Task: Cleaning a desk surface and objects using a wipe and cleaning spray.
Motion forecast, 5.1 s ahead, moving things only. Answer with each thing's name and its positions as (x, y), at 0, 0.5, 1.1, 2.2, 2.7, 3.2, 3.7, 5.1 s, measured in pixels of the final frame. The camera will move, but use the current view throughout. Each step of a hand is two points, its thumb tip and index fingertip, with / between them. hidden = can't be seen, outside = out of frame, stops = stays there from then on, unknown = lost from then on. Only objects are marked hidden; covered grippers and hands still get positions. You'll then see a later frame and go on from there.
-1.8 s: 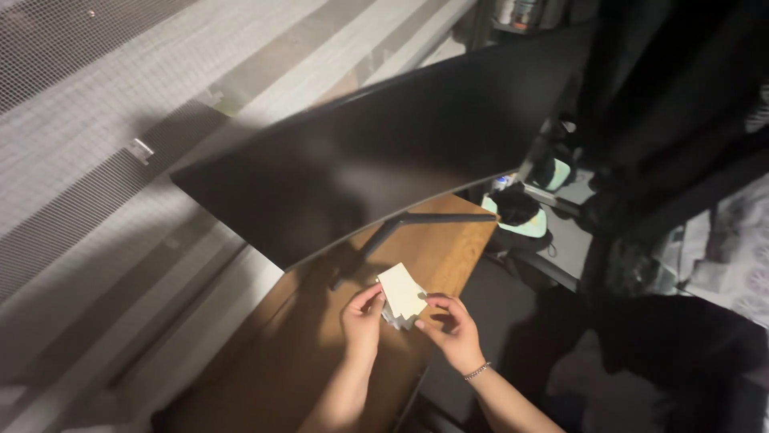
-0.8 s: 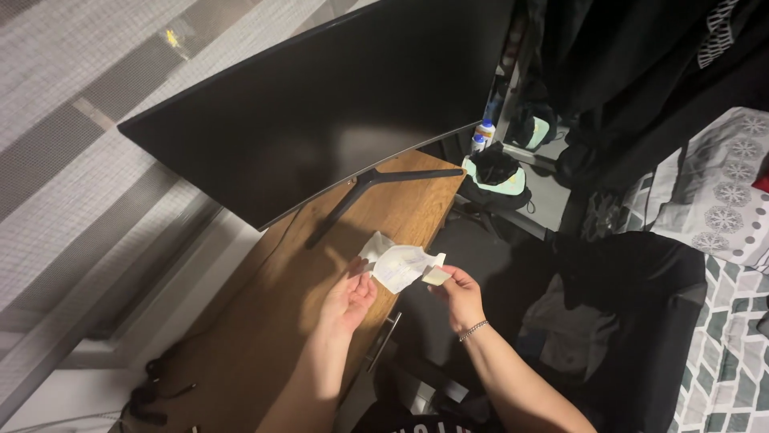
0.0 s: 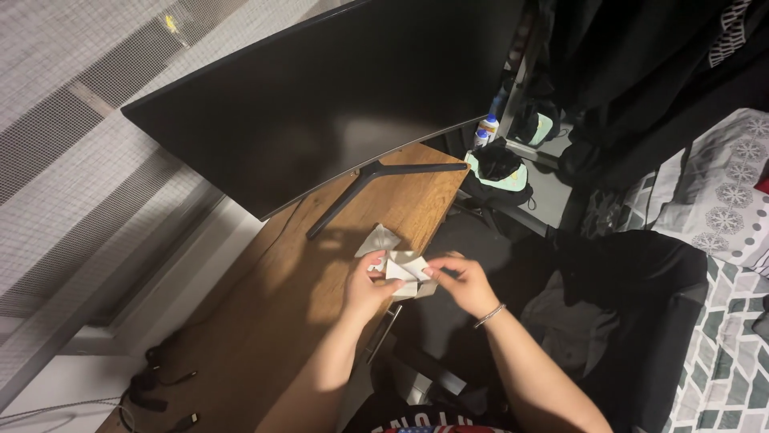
cream paper receipt: (408, 274) (418, 284) (342, 315) outside outside outside outside outside
left hand: (400, 283)/(385, 253) (376, 304)/(362, 261) (295, 363)/(268, 327) outside outside outside outside unknown
right hand: (428, 273)/(425, 265) (440, 235)/(436, 231) (341, 266)/(338, 262) outside outside outside outside outside

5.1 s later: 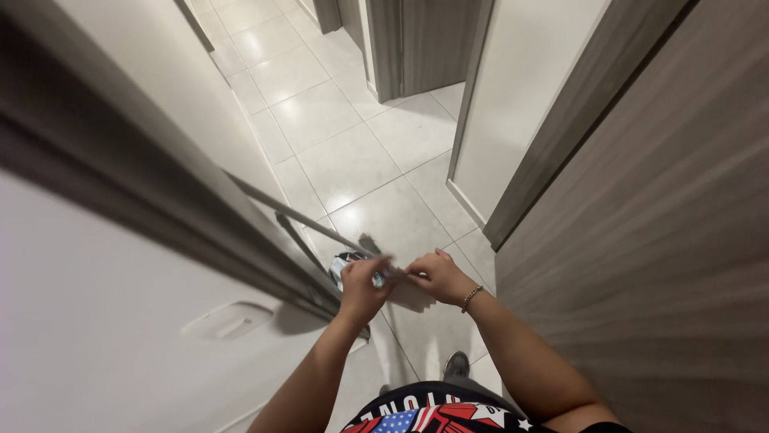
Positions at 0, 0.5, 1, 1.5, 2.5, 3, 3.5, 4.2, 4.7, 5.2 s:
cream paper receipt: (407, 291) (402, 248) (413, 258) (385, 299) (370, 262) stops
left hand: (397, 278)/(393, 264) (397, 227)/(401, 228) (409, 233)/(411, 233) (385, 280)/(378, 283) (382, 282)/(381, 287) (398, 330)/(390, 320) (397, 342)/(380, 331) (393, 302)/(387, 293) (388, 320)/(375, 319) (384, 303)/(381, 299)
right hand: (409, 275)/(406, 273) (443, 217)/(444, 219) (425, 225)/(425, 227) (416, 254)/(415, 256) (436, 261)/(433, 262) (417, 310)/(415, 308) (412, 309)/(410, 308) (413, 307)/(411, 305) stops

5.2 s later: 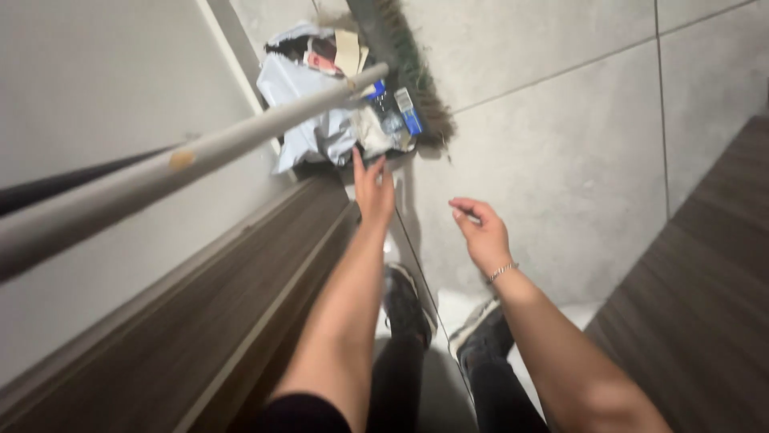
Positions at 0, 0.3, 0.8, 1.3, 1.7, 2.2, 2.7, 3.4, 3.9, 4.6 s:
left hand: (385, 167)/(380, 153) (375, 163)/(370, 161) outside unknown
right hand: (456, 212)/(455, 202) (490, 235)/(486, 220) outside unknown

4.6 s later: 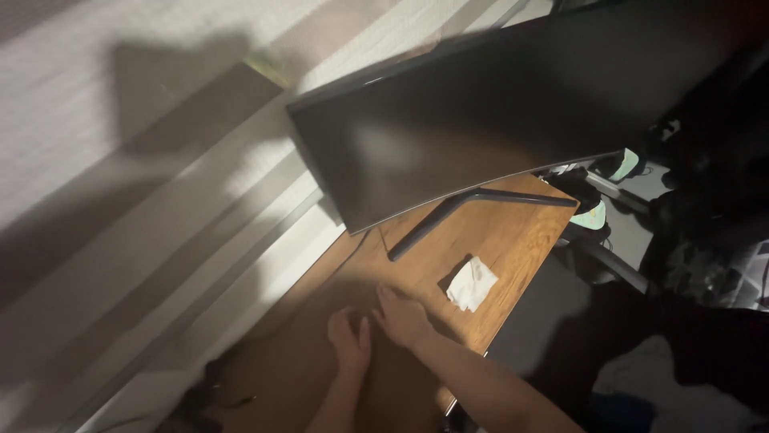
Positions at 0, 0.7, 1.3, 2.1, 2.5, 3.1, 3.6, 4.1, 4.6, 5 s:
white cleaning wipe: (471, 284) (431, 286) (376, 298) (408, 294) (376, 302) (372, 301) (372, 300) (413, 285) (441, 287) (436, 300)
thin black cable tie: (383, 242) (383, 242) (383, 242) (383, 242) (383, 242) (383, 242) (383, 242) (383, 242) (377, 234) (389, 264)
left hand: (364, 320)/(349, 309) (347, 369)/(326, 355) (347, 366)/(328, 352) (347, 365)/(329, 352) (347, 367)/(329, 354) (348, 366)/(329, 353) (349, 367)/(329, 354) (372, 278)/(365, 275) (378, 247)/(367, 248) (379, 279)/(380, 278)
right hand: (378, 311)/(384, 283) (426, 309)/(422, 299) (377, 308)/(372, 301) (407, 301)/(412, 295) (394, 309)/(390, 302) (382, 310)/(368, 299) (383, 310)/(380, 298) (417, 291)/(419, 286) (443, 294)/(440, 288) (450, 296)/(437, 293)

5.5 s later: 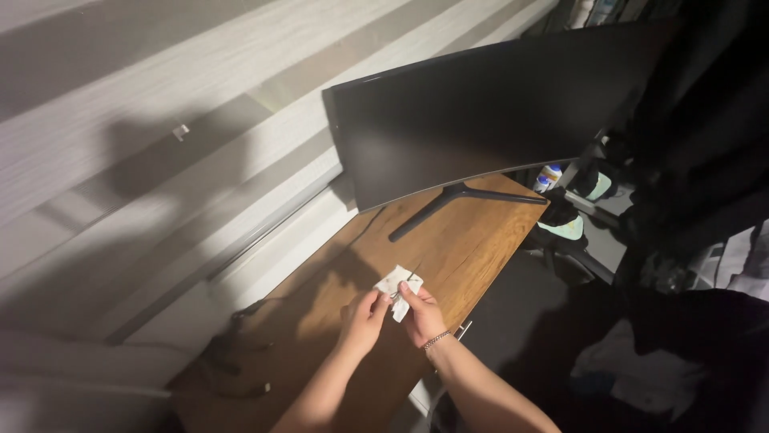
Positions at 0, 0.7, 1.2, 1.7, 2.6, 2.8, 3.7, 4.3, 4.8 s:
white cleaning wipe: (399, 290) (390, 291) (381, 337) (390, 320) (376, 338) (377, 341) (392, 316) (385, 285) (414, 294)
thin black cable tie: (412, 273) (400, 296) (390, 316) (408, 309) (392, 314) (388, 316) (371, 327) (364, 310) (373, 319)
left hand: (389, 298)/(388, 299) (371, 335)/(364, 341) (366, 347)/(363, 350) (379, 353)/(374, 359) (373, 354)/(370, 365) (374, 358)/(373, 353) (360, 339)/(364, 346) (353, 334)/(358, 344) (366, 329)/(362, 330)
right hand: (404, 284)/(395, 283) (396, 288)/(394, 289) (397, 322)/(388, 314) (394, 325)/(392, 325) (387, 340)/(377, 336) (380, 342)/(376, 339) (393, 315)/(386, 314) (397, 279)/(384, 279) (414, 289)/(413, 294)

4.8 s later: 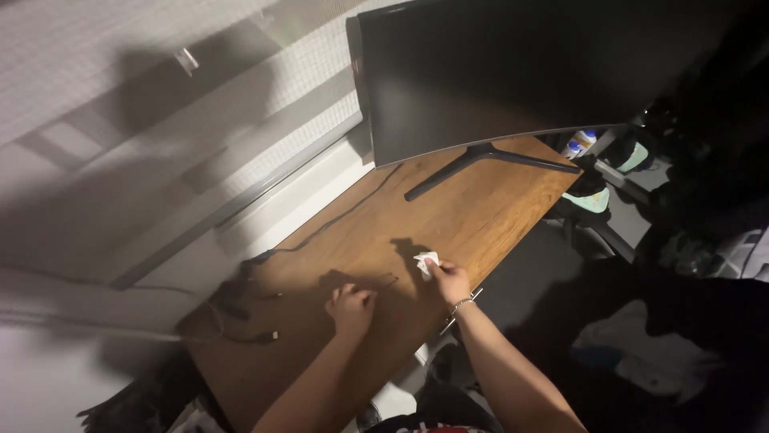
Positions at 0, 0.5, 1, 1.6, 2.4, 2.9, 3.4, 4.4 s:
white cleaning wipe: (427, 263) (449, 265) (441, 268) (438, 275) (474, 371) outside outside outside
left hand: (374, 295)/(370, 294) (391, 246)/(391, 239) (413, 257)/(409, 255) (383, 289)/(379, 277) (428, 335)/(423, 333) outside outside outside
right hand: (426, 259)/(425, 264) (452, 266)/(447, 268) (446, 274)/(444, 262) (441, 268)/(438, 270) (475, 369)/(474, 364) outside outside outside

